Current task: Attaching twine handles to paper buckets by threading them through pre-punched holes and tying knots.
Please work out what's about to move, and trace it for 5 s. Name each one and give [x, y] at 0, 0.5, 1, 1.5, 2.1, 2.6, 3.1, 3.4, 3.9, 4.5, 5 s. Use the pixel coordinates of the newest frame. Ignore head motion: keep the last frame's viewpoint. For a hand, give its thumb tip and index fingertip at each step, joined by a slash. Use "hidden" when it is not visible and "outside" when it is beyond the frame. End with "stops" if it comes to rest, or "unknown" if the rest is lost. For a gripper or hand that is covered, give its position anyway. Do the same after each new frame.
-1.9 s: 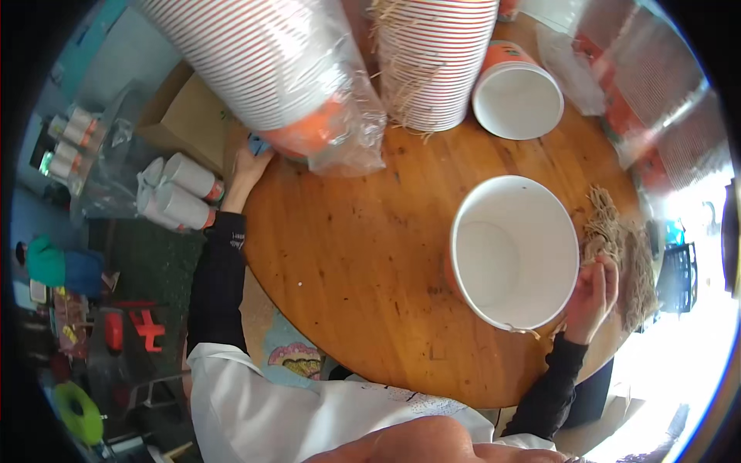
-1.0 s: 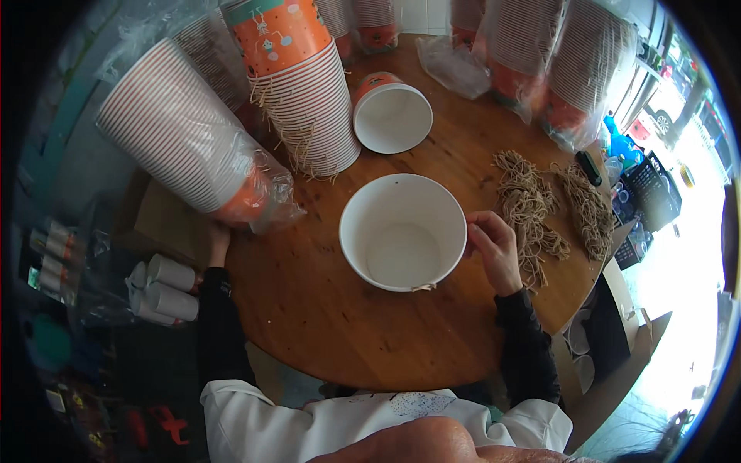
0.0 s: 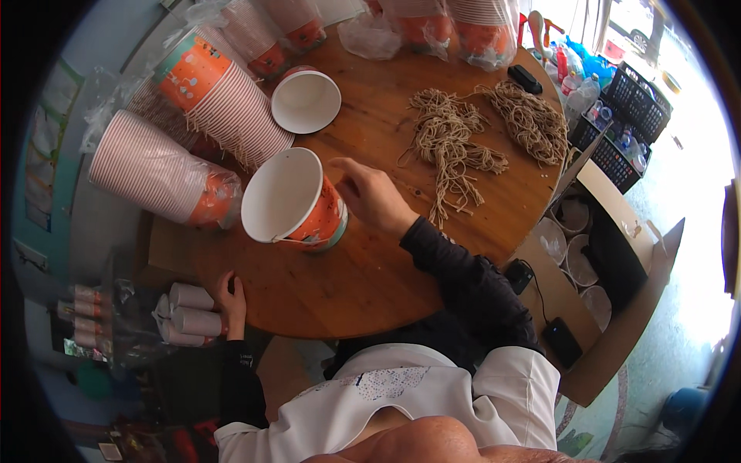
orange paper bucket: [294, 201] [294, 201] [294, 201] [294, 201] [294, 201] [285, 174] [287, 162] stops
orange paper bucket: [306, 102] [306, 102] [307, 106] [332, 98] [302, 95] stops
orange paper bucket: [298, 71] [298, 71] [293, 79] [318, 66] [292, 69] stops
piece of twine: [308, 242] [371, 187] [383, 205] [372, 205] [372, 212] [356, 196] [320, 157] [328, 161] [333, 169] [332, 174] [329, 176]
left hand: [237, 278]/[233, 272] [233, 267]/[234, 260] [286, 93]/[278, 85] [300, 89]/[295, 72] [237, 153]/[241, 144] [305, 202]/[306, 181] [338, 187]/[329, 152] [345, 191]/[343, 174] [341, 186]/[350, 184] [329, 191]/[333, 204] [333, 190]/[329, 190]
right hand: [343, 185]/[336, 162] [397, 159]/[398, 159] [410, 147]/[408, 143] [401, 151]/[399, 147] [397, 158]/[396, 162] [387, 136]/[381, 135] [330, 177]/[327, 170] [348, 167]/[346, 168] [342, 172]/[339, 174] [347, 199]/[344, 195] [348, 192]/[352, 190]

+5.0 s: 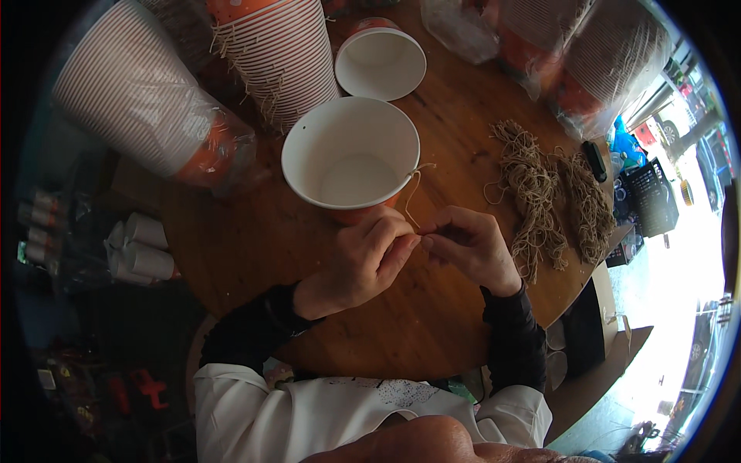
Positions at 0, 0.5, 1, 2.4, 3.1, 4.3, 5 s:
orange paper bucket: [351, 157] [351, 157] [384, 156] [380, 162] [375, 186] [394, 215] [408, 206]
piece of twine: [409, 208] [406, 208] [493, 164] [402, 216] [419, 137] [433, 236] [421, 232]
left hand: [412, 233]/[409, 233] [258, 150]/[282, 122] [316, 160]/[324, 157] [392, 213]/[400, 208] [387, 249]/[397, 242] [414, 253]/[426, 244] [417, 210]/[420, 217]
right hand: [426, 239]/[427, 234] [435, 226]/[433, 225] [546, 189]/[543, 183] [411, 226]/[413, 216] [447, 138]/[458, 128] [422, 214]/[423, 178] [462, 231]/[474, 209]

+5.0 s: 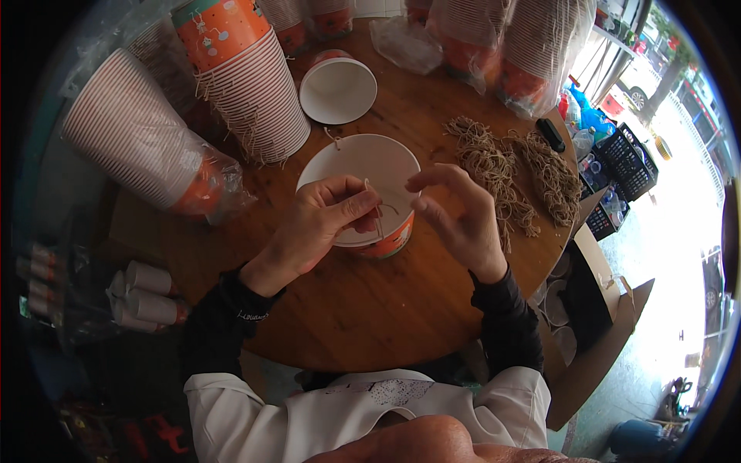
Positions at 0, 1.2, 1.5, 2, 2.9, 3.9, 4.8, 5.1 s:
orange paper bucket: [365, 191] [367, 161] [364, 164] [367, 165] [379, 172] [373, 175] [374, 166] [376, 163]
piece of twine: [380, 211] [372, 142] [364, 149] [366, 148] [361, 152] [359, 151] [355, 141] [361, 138]
left hand: [371, 192]/[377, 200] [366, 149]/[367, 149] [358, 140]/[362, 149] [363, 149]/[370, 151] [354, 145]/[359, 143] [356, 144]/[359, 141] [346, 136]/[356, 136] [353, 143]/[357, 143]
right hand: [413, 203]/[420, 184] [415, 140]/[419, 133] [385, 153]/[382, 145] [368, 144]/[369, 137] [370, 143]/[370, 138] [367, 148]/[367, 137] [368, 139]/[362, 131] [373, 131]/[371, 128]

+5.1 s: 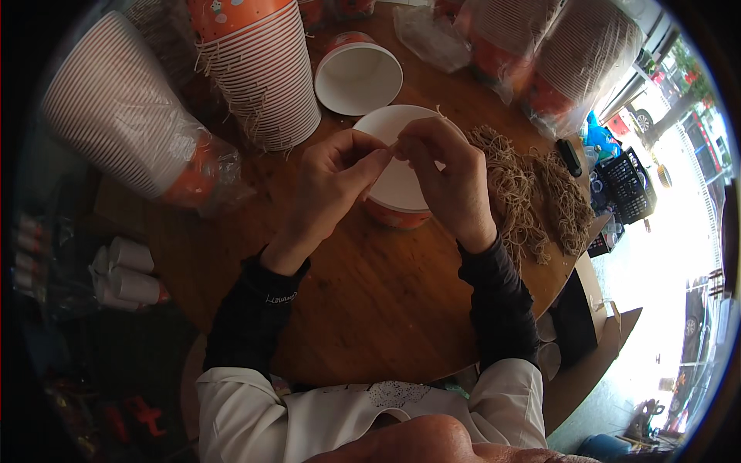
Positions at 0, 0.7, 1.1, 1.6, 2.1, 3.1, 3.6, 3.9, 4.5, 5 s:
orange paper bucket: [401, 174] [403, 183] [406, 160] [388, 130] outside outside outside stops
orange paper bucket: [359, 79] [359, 79] [359, 79] [359, 79] [359, 79] [359, 79] [367, 79] [366, 78] [360, 86] [354, 113]
orange paper bucket: [351, 38] [351, 38] [351, 38] [351, 38] [351, 38] [351, 38] [351, 38] [351, 38] [357, 42] [356, 79]
piece of twine: [394, 148] [389, 150] [418, 158] [421, 179] hidden hidden hidden hidden hidden hidden
left hand: [384, 152]/[388, 152] [385, 160]/[384, 157] [380, 191]/[374, 191] [371, 162]/[372, 156] outside outside [341, 66]/[345, 47] [334, 55]/[339, 46] [329, 63]/[334, 53] [319, 93]/[341, 59]
right hand: [409, 142]/[408, 138] [406, 160]/[400, 141] [488, 123]/[483, 105] [436, 205]/[421, 181] [420, 218]/[408, 177] [440, 189]/[440, 164] [437, 135]/[436, 131] [421, 111]/[428, 101] [401, 85]/[405, 82] [418, 104]/[420, 78]

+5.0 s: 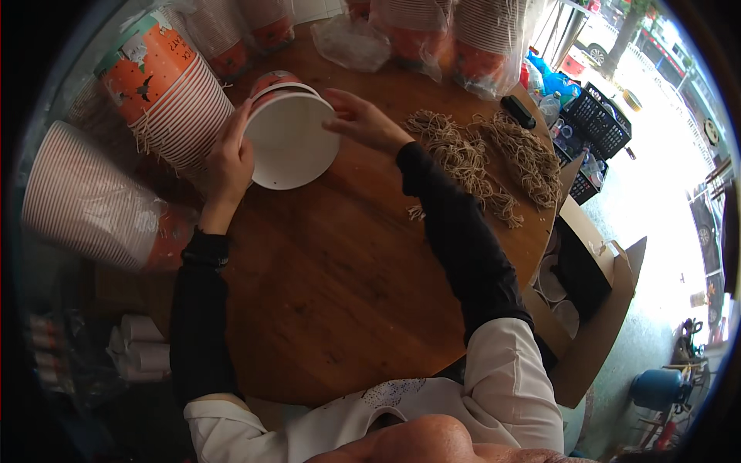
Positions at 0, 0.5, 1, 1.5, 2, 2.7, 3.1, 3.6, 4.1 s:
orange paper bucket: [289, 140] [289, 196] [295, 189] stops
piece of twine: hidden hidden [396, 225] [381, 238] [399, 228] [374, 273] [366, 286] [373, 282] [369, 298]
bundle of twine pieces: [461, 160] [459, 153] [432, 187] [443, 164] [487, 150] stops
left hand: [251, 133]/[259, 96] [231, 208]/[226, 175] [338, 261]/[352, 253] [339, 277]/[353, 284] [355, 289]/[360, 274] [353, 290]/[355, 274] [361, 300]/[366, 288] [334, 287]/[342, 280] [329, 270]/[326, 280]
right hand: [347, 112]/[342, 87] [425, 181]/[431, 176] [366, 272]/[366, 267] [429, 188]/[438, 184] [348, 258]/[353, 271] [358, 231]/[359, 247] [351, 255]/[349, 267] [363, 248]/[362, 254] [355, 280]/[352, 277]

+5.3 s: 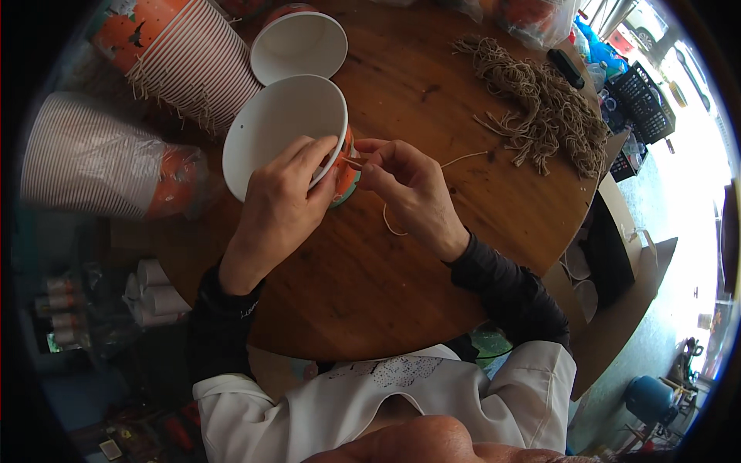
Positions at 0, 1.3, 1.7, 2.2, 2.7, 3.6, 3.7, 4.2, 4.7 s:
orange paper bucket: [289, 133] [300, 141] [309, 153] stops
piece of twine: [389, 222] [388, 218] [361, 177] [373, 157] [380, 158] [377, 153] [379, 156] [400, 171] [437, 181]
left hand: [332, 169]/[338, 137] [323, 154]/[328, 141] [340, 140]/[347, 122] [369, 164]/[375, 157] [366, 148]/[374, 146] [361, 144]/[370, 147] [362, 143]/[371, 146] [364, 171]/[363, 164] [369, 149]/[380, 146]
right hand: [368, 165]/[367, 168] [366, 174]/[367, 160] [379, 176]/[378, 155] [390, 147]/[391, 133] [387, 161]/[385, 148] [385, 161]/[382, 151] [385, 159]/[383, 151] [408, 138]/[412, 132] [389, 170]/[384, 154]

